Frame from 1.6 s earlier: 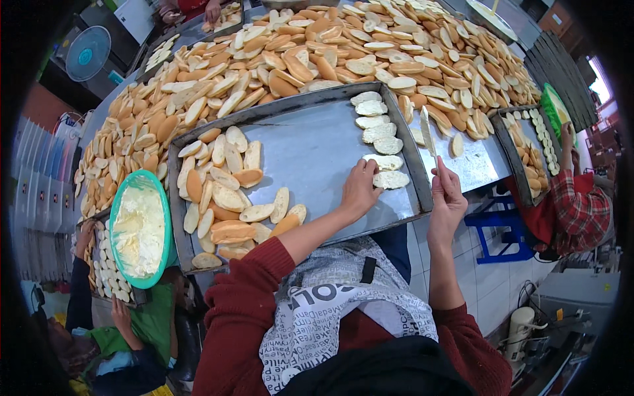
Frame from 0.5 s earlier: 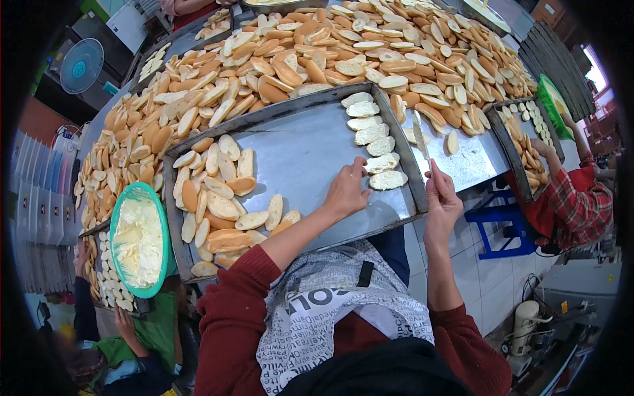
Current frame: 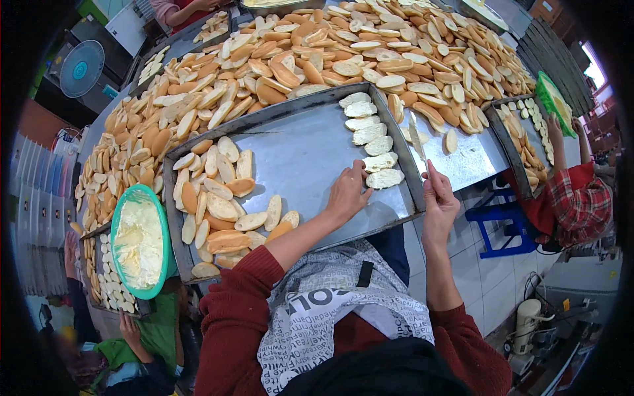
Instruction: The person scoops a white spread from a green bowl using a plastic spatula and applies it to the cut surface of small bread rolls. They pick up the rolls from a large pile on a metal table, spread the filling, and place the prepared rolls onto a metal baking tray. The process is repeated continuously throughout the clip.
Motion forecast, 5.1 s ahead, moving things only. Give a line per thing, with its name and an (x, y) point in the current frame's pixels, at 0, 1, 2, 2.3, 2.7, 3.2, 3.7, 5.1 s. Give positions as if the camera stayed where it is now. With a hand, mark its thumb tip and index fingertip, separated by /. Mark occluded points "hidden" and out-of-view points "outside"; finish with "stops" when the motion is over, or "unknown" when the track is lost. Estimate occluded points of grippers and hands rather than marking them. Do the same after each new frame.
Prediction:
plastic spatula: (418, 142) (419, 140) (416, 143) (415, 145) (413, 142) (370, 133) (347, 141) (288, 165)
golden-crusted bread roll half: (239, 186) (239, 186) (239, 186) (239, 186) (239, 186) (239, 186) (245, 199) (238, 188)
left hand: (371, 190)/(363, 170) (372, 207)/(368, 185) (377, 200)/(372, 175) (372, 190)/(367, 166) (358, 185)/(347, 163) (240, 177)/(228, 171) (247, 203)/(248, 189) (236, 187)/(255, 172)
right hand: (426, 180)/(430, 162) (428, 180)/(432, 162) (425, 182)/(429, 163) (423, 182)/(427, 164) (422, 181)/(426, 163) (385, 173)/(385, 154) (365, 180)/(361, 162) (315, 196)/(307, 187)

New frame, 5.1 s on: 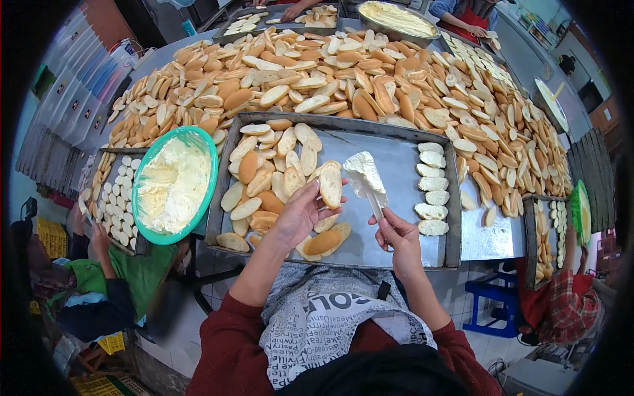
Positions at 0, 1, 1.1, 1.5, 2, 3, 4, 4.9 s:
plastic spatula: (369, 182) (362, 186) (361, 186) (351, 203) (350, 171) (349, 204) (466, 221) (460, 210)
golden-crusted bread roll half: (330, 184) (318, 175) (318, 175) (310, 176) (323, 190) (318, 173) (413, 244) (437, 240)
left hand: (316, 180)/(334, 174) (303, 177)/(316, 168) (305, 178)/(317, 167) (302, 179)/(303, 162) (310, 187)/(318, 171) (313, 182)/(310, 163) (398, 248)/(401, 227) (368, 214)/(373, 201)
right hand: (382, 219)/(375, 208) (398, 219)/(386, 196) (398, 221)/(385, 197) (400, 232)/(378, 210) (394, 206)/(375, 183) (398, 239)/(377, 216) (471, 255)/(477, 238) (464, 245)/(469, 230)

